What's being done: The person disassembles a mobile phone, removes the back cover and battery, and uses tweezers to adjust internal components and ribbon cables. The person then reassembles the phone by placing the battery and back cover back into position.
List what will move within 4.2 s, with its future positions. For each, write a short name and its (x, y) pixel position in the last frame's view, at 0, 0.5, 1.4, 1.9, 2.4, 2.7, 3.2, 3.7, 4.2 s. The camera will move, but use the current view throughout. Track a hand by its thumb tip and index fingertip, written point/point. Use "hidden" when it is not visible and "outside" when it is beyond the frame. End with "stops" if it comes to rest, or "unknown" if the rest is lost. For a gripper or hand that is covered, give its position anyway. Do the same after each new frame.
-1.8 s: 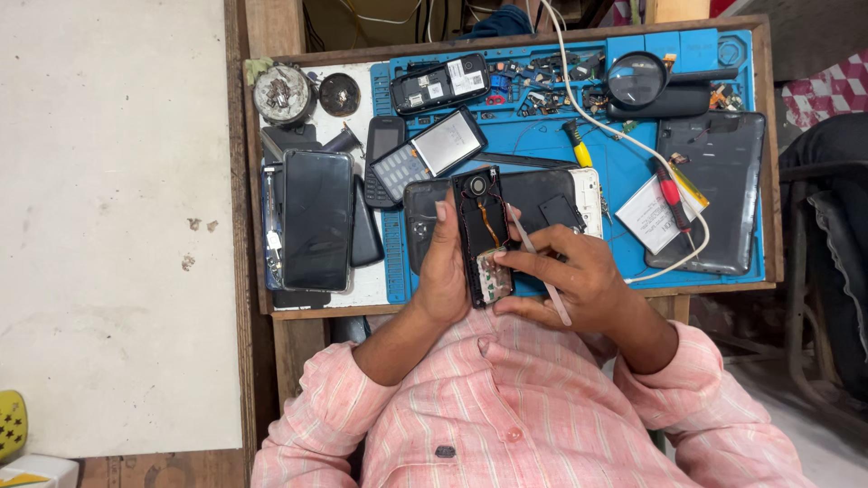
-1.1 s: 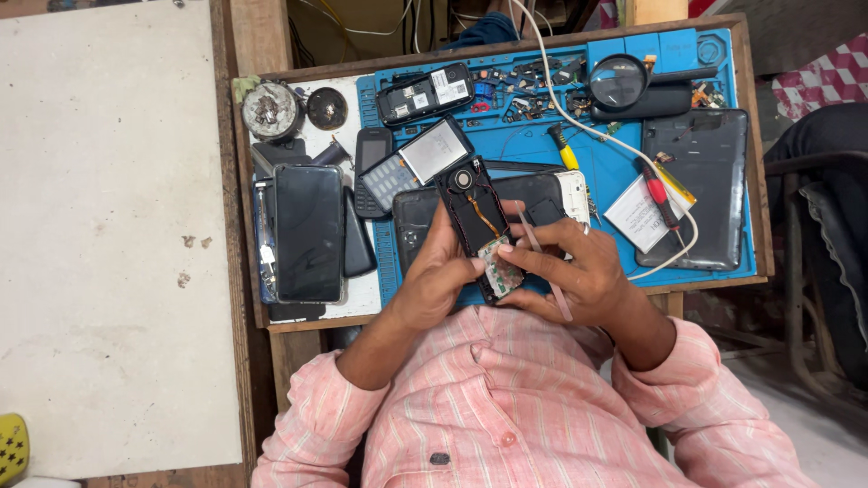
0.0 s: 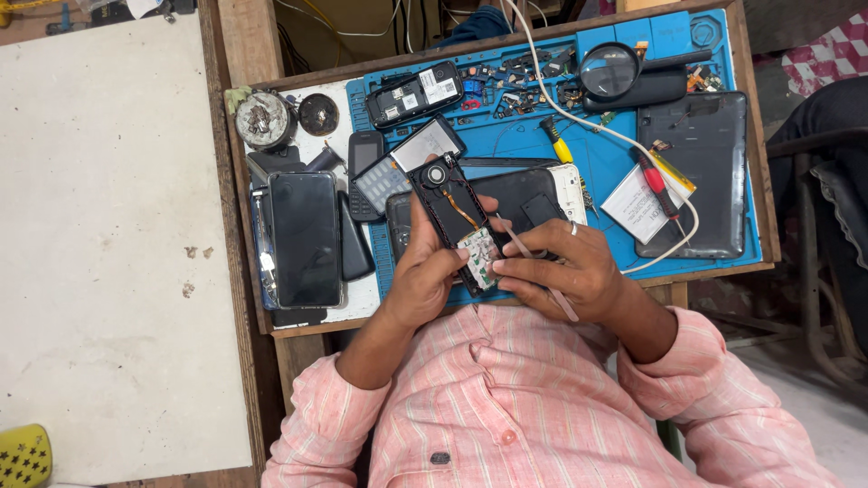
dark phone body with circuit board: (457, 225) (439, 216) (435, 216) (466, 237) (462, 231) (459, 232) (454, 230) (458, 233) (447, 227)
metal tweezers: (537, 268) (532, 268) (559, 293) (586, 328) (585, 310) (586, 316) (584, 347) (592, 318) (597, 303)
left hand: (462, 252)/(436, 163) (467, 249)/(381, 175) (436, 236)/(422, 171) (456, 248)/(462, 196) (445, 240)/(457, 191) (452, 247)/(452, 188) (463, 252)/(435, 186) (471, 255)/(447, 194) (481, 261)/(405, 175)
right hand: (503, 281)/(499, 266) (493, 282)/(495, 263) (515, 275)/(520, 266) (533, 270)/(531, 271) (531, 275)/(540, 277) (525, 292)/(537, 288) (529, 280)/(537, 287) (534, 268)/(547, 276) (532, 279)/(548, 279)

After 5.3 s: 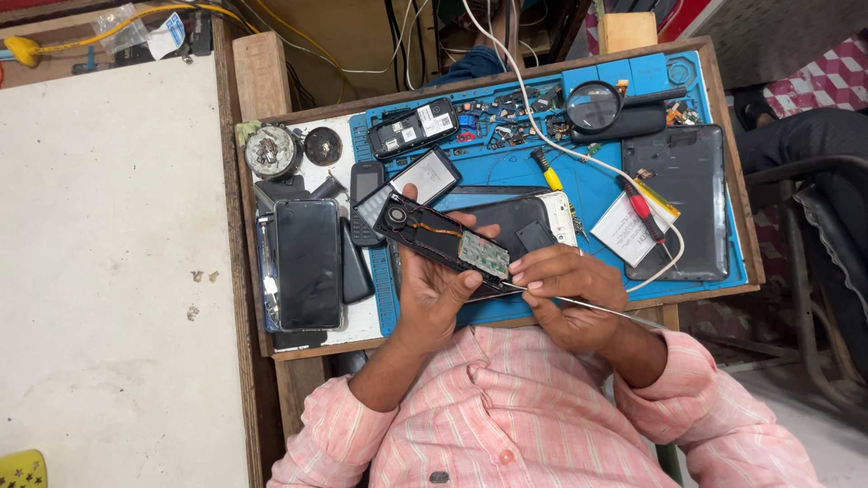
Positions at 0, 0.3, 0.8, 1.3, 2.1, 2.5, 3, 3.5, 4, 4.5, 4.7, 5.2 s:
dark phone body with circuit board: (446, 243) (445, 241) (466, 235) (477, 228) (475, 234) (455, 248) (446, 240) (452, 238) (452, 239) (459, 241) stops
metal tweezers: (585, 305) (584, 305) (553, 290) (582, 271) (572, 282) (544, 303) (538, 312) stops
left hand: (477, 274)/(411, 194) (480, 271)/(413, 192) (487, 262)/(431, 206) (475, 247)/(444, 208) (468, 251)/(436, 205) (477, 292)/(431, 189) (436, 253)/(447, 186) (443, 262)/(460, 196) (450, 253)/(462, 201) (441, 260)/(469, 207) (441, 247)/(471, 209) (446, 248)/(476, 230)
right hand: (524, 290)/(535, 285) (528, 288)/(538, 284) (510, 276)/(520, 251) (540, 252)/(530, 239) (522, 276)/(531, 250) (504, 282)/(512, 269) (492, 288)/(501, 275) (494, 290)/(505, 278) (492, 292)/(503, 279) (492, 300)/(502, 284) (491, 302)/(501, 286) (490, 309)/(503, 288)

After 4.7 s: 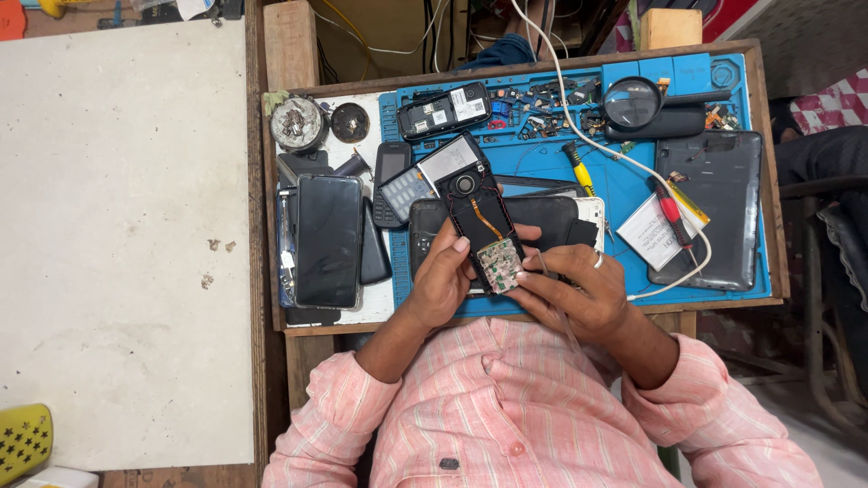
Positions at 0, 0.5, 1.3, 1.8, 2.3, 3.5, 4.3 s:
dark phone body with circuit board: (481, 226) (482, 228) (527, 271) (506, 253) (492, 229) (501, 242) (514, 269)
metal tweezers: (557, 305) (558, 306) (622, 255) (669, 222) (614, 197) stops
small black plastic cover: (582, 233) (582, 233) (582, 233) (582, 233) (582, 233) (568, 265) (443, 233)
black tablet back cover: (529, 214) (529, 214) (494, 239) (467, 234) stops
white tablet panel: (593, 213) (593, 213) (592, 295) (591, 283) stops
left hand: (464, 232)/(496, 196) (469, 233)/(499, 217) (523, 281)/(544, 244) (504, 254)/(523, 227) (502, 246)/(506, 212) (508, 259)/(513, 212) (527, 271)/(538, 232)
right hand: (508, 291)/(521, 276) (506, 298)/(523, 278) (573, 230)/(559, 224) (632, 188)/(624, 175) (644, 196)/(617, 177) (587, 291)/(606, 226) (560, 233)/(501, 214)

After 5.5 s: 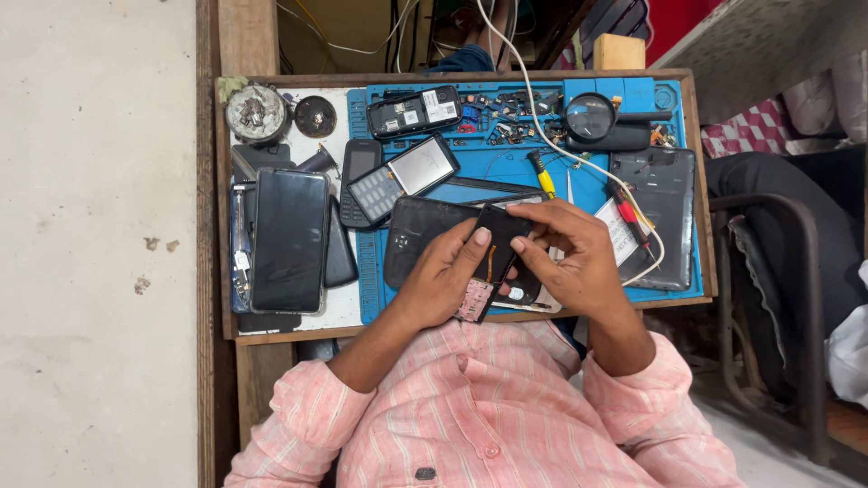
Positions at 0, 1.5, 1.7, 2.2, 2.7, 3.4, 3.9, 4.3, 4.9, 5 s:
dark phone body with circuit board: (488, 262) (492, 268) (489, 267) (487, 270) (491, 265) (500, 272) (493, 271) (485, 299) stops
small black plastic cover: (505, 225) (503, 234) (502, 233) (501, 233) (500, 230) (522, 252) (514, 251) stops
left hand: (484, 231)/(511, 236) (494, 239)/(515, 244) (488, 233)/(511, 241) (488, 233)/(511, 241) (493, 237)/(504, 244) (512, 273)/(508, 265) (502, 275)/(491, 273) (485, 255)/(516, 269) (483, 248)/(509, 287) (481, 248)/(509, 282)
right hand: (515, 243)/(512, 207) (521, 237)/(524, 230) (533, 234)/(518, 222) (515, 249)/(508, 222) (510, 243)/(515, 233) (512, 260)/(507, 241) (509, 258)/(505, 241) (566, 257)/(524, 235) (521, 252)/(516, 231) (523, 250)/(520, 230)

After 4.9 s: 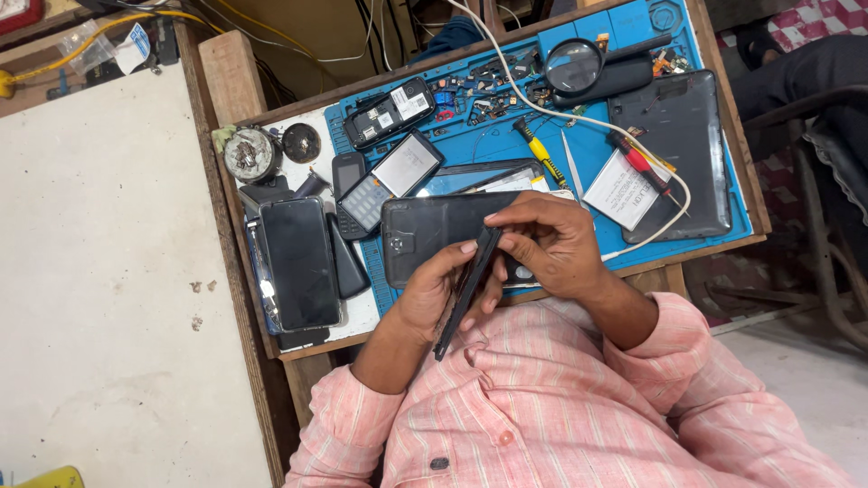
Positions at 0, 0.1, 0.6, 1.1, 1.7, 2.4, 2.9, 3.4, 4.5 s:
dark phone body with circuit board: (468, 290) (469, 289) (323, 239) (319, 234) (286, 246) (273, 249) (284, 248) (286, 250) (401, 275)
small black plastic cover: (488, 241) (489, 239) (294, 207) (291, 203) (249, 218) (236, 220) (252, 217) (255, 217) (398, 233)
phone front shell with keypad: (389, 182) (389, 182) (389, 182) (389, 182) (389, 182) (389, 182) (387, 197) (441, 179) (470, 244)
silver rectangular display panel: (406, 165) (406, 165) (406, 165) (406, 165) (406, 165) (406, 165) (405, 181) (466, 174) (490, 256)
black tablet back cover: (448, 230) (448, 230) (448, 230) (448, 230) (448, 230) (442, 251) (460, 215) stops
white tablet panel: hidden hidden (551, 244) (551, 244) (551, 244) (495, 279) (438, 295) stops
left hand: (468, 241)/(499, 275) (465, 241)/(499, 270) (283, 238)/(329, 186) (297, 237)/(324, 204) (256, 250)/(283, 210) (245, 232)/(273, 195) (264, 225)/(293, 197) (268, 227)/(300, 196) (411, 265)/(429, 218)
right hand: (502, 239)/(493, 218) (503, 237)/(497, 217) (585, 190)/(590, 173) (676, 187)/(686, 165) (556, 256)/(577, 192) (479, 243)/(448, 187) (436, 196)/(392, 155) (488, 210)/(472, 142) (491, 248)/(456, 236)

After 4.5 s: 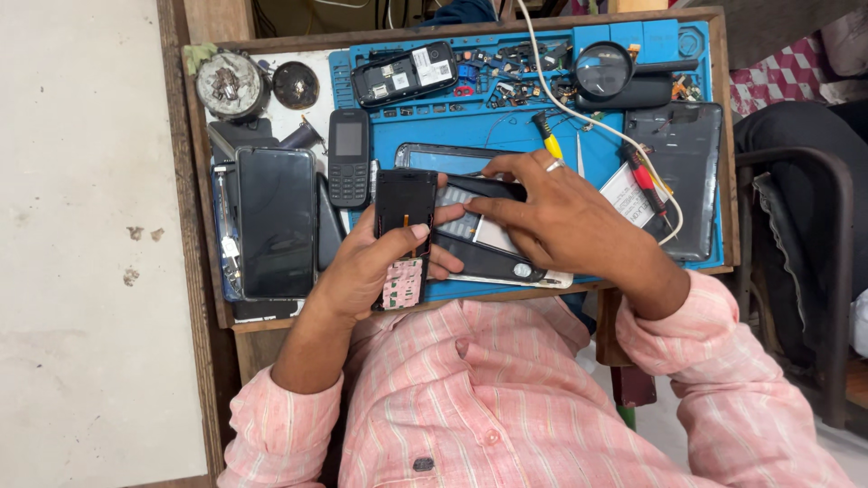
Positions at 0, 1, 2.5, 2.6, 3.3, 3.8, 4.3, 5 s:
dark phone body with circuit board: (403, 240) (401, 236) (425, 227) (422, 225) (438, 235) (434, 235) stops
small black plastic cover: (407, 192) (405, 189) (418, 192) (414, 190) (426, 197) (427, 194) (419, 199) (421, 200)
silver rectangular display panel: (499, 233) (493, 228) (494, 240) (492, 237) (499, 246) (489, 264) (498, 266) (500, 265)
left hand: (420, 230)/(440, 182) (418, 226)/(433, 179) (480, 241)/(466, 208) (479, 238)/(462, 207) (482, 239)/(473, 212) (474, 232)/(467, 213) (480, 246)/(465, 215) (485, 243)/(470, 214)
right hand: (506, 225)/(473, 206) (500, 229)/(479, 204) (524, 209)/(522, 199) (524, 213)/(518, 202) (527, 228)/(530, 215) (510, 250)/(513, 241) (509, 246)/(517, 237) (517, 220)/(508, 231)

